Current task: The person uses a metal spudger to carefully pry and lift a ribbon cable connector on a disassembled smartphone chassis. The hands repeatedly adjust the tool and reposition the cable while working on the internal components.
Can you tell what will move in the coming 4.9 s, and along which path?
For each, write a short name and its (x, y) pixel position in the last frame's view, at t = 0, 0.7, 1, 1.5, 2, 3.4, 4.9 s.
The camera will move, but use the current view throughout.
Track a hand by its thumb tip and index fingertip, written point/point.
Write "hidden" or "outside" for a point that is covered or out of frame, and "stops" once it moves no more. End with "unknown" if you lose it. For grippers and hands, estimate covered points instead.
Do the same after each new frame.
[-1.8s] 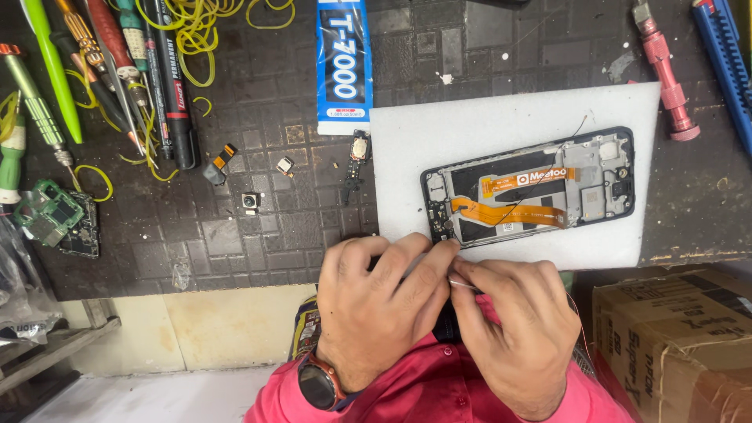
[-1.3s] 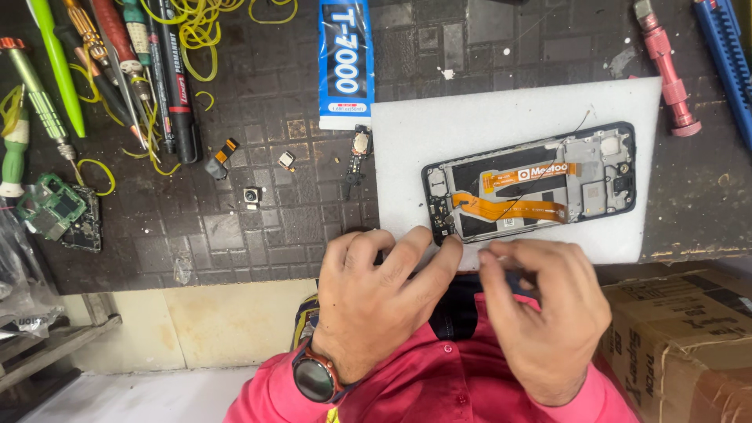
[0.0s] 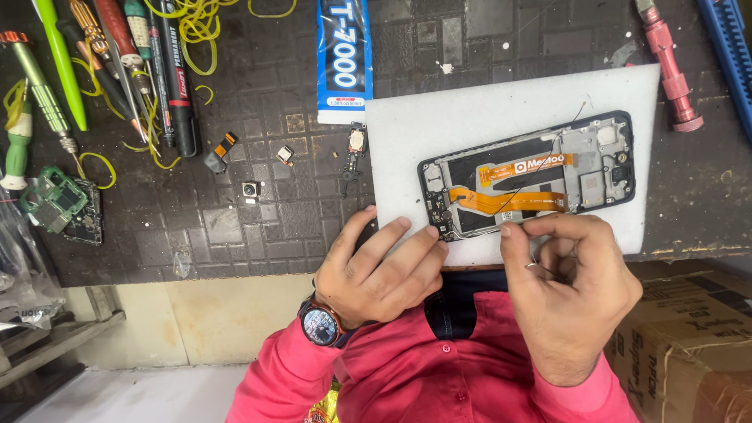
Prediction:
metal tweezers: (538, 267) (539, 266) (544, 266) (549, 276) (530, 291) (499, 270) (514, 286)
left hand: (439, 264)/(440, 247) (438, 257)/(453, 249) (439, 250)/(457, 243) (435, 255)/(447, 252) (438, 257)/(427, 254) (442, 258)/(436, 241) (431, 244)/(454, 242)
right hand: (511, 224)/(542, 228) (510, 223)/(540, 229) (510, 226)/(542, 227) (513, 227)/(549, 233) (490, 242)/(508, 225) (482, 241)/(490, 233) (485, 239)/(522, 227)

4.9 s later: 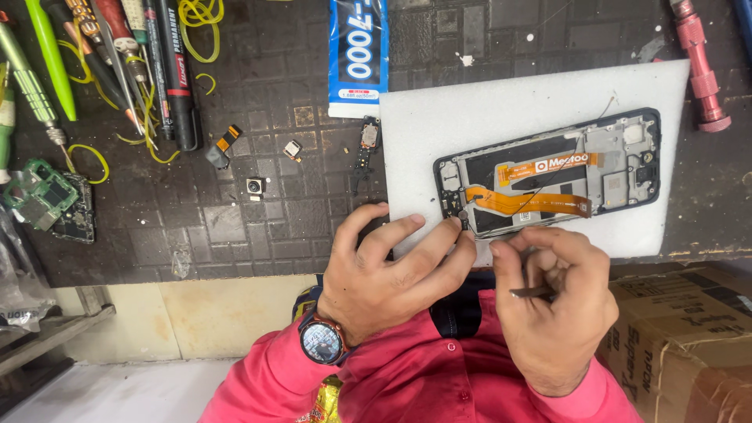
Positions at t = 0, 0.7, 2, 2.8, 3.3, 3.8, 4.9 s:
metal tweezers: (531, 293) (564, 269) (576, 310) (580, 304) (536, 293) (493, 270) (513, 246)
left hand: (444, 247)/(470, 246) (435, 246)/(464, 241) (456, 259)/(469, 245) (452, 246)/(468, 247) (458, 259)/(470, 245) (450, 263)/(467, 235) (456, 242)/(463, 250)
right hand: (500, 242)/(542, 231) (536, 248)/(564, 245) (509, 271)/(525, 269) (507, 274)/(528, 262) (515, 276)/(542, 260) (501, 257)/(512, 244) (504, 241)/(525, 233)

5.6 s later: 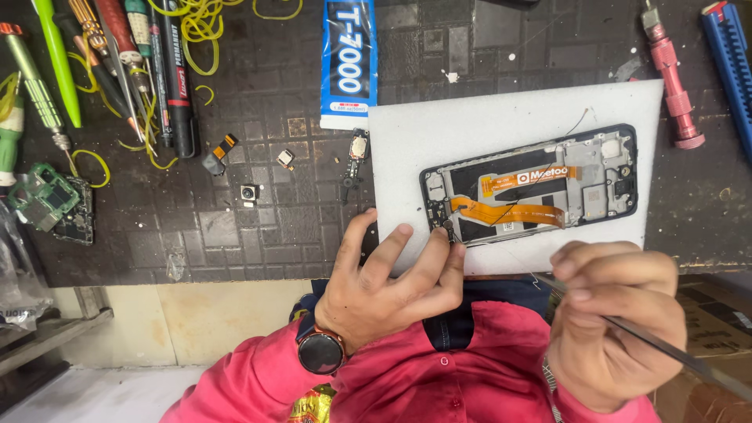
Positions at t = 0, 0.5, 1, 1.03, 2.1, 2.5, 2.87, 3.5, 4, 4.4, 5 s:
metal tweezers: (640, 334) (575, 289) (577, 289) (576, 289) (594, 297) (604, 297) (625, 287) (646, 273) (656, 266) (691, 249) (695, 265)
left hand: (440, 255)/(454, 254) (452, 251)/(448, 261) (446, 251)/(447, 263) (446, 250)/(447, 263) (437, 251)/(456, 255) (430, 250)/(461, 253) (443, 251)/(466, 252) (455, 255)/(483, 239) (464, 253)/(482, 242) stops
right hand: (577, 303)/(583, 290) (506, 261)/(540, 254) (505, 261)/(540, 255) (504, 261)/(540, 255) (513, 256)/(554, 254) (524, 251)/(567, 257) (542, 243)/(585, 254) (573, 233)/(611, 248) (603, 232)/(637, 245) (641, 241)/(678, 247) (622, 231)/(659, 244)

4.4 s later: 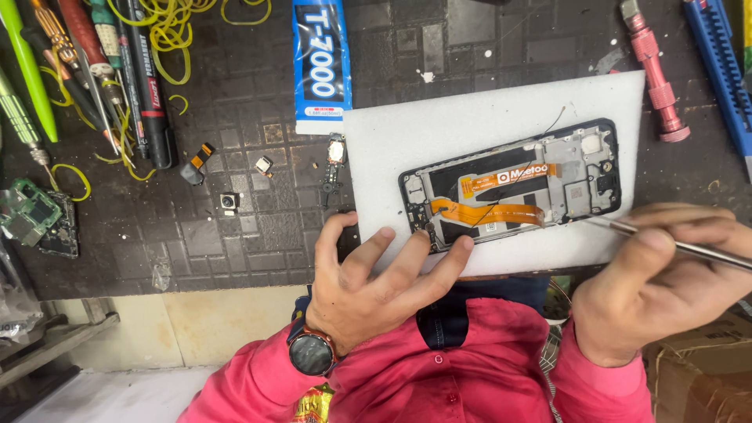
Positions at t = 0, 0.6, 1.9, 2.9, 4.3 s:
metal tweezers: (679, 246) (683, 261) (668, 269) (657, 266) (656, 274)
right hand: (626, 238)/(666, 243) (607, 227)/(647, 240) (590, 234)/(605, 234) (575, 229)/(586, 234) (554, 227)/(560, 236)

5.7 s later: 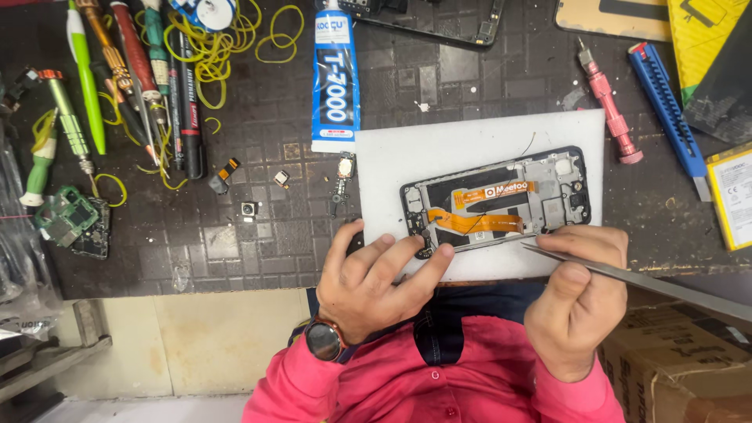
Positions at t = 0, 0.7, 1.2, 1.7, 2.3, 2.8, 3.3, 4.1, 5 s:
metal tweezers: (635, 278) (632, 268) (627, 272) (627, 268) (640, 274) (656, 300) (530, 303) (507, 318) (559, 346)
left hand: (431, 257)/(449, 246) (428, 274)/(433, 252) (431, 273)/(438, 252) (431, 272)/(438, 252) (418, 271)/(417, 266) (419, 269)/(429, 251) (416, 273)/(427, 246) (407, 260)/(430, 239) (412, 262)/(430, 249)
right hand: (566, 252)/(550, 239) (569, 246)/(575, 243) (557, 241)/(567, 239) (559, 239)/(560, 240) (580, 258)/(577, 253) (619, 303)/(575, 273) (483, 270)/(491, 265) (468, 272)/(474, 274) (499, 298)/(497, 287)

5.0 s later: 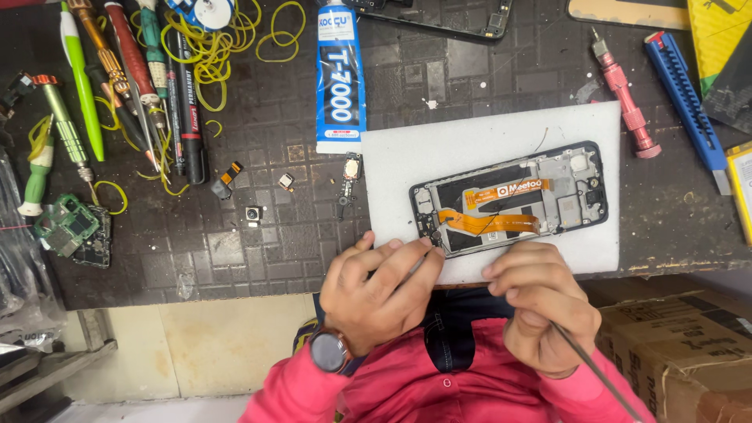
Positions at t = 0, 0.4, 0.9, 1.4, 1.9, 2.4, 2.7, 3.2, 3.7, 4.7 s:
metal tweezers: (582, 352) (481, 316) (454, 306) (424, 314) (427, 323) (429, 307) (580, 344) (611, 286) (563, 273) (554, 289)
left hand: (422, 266)/(441, 252) (410, 287)/(441, 259) (406, 279)/(434, 251) (405, 286)/(432, 251) (407, 279)/(430, 252) (406, 281)/(431, 251) (405, 281)/(431, 254) (419, 272)/(417, 209) (430, 236)/(439, 167) (436, 238)/(443, 166)
right hand: (517, 303)/(513, 291) (491, 283)/(473, 270) (475, 274)/(450, 259) (457, 295)/(450, 250) (465, 304)/(452, 256) (471, 293)/(455, 253) (530, 290)/(513, 269) (517, 264)/(523, 253) (490, 264)/(507, 254) (478, 262)/(496, 256)

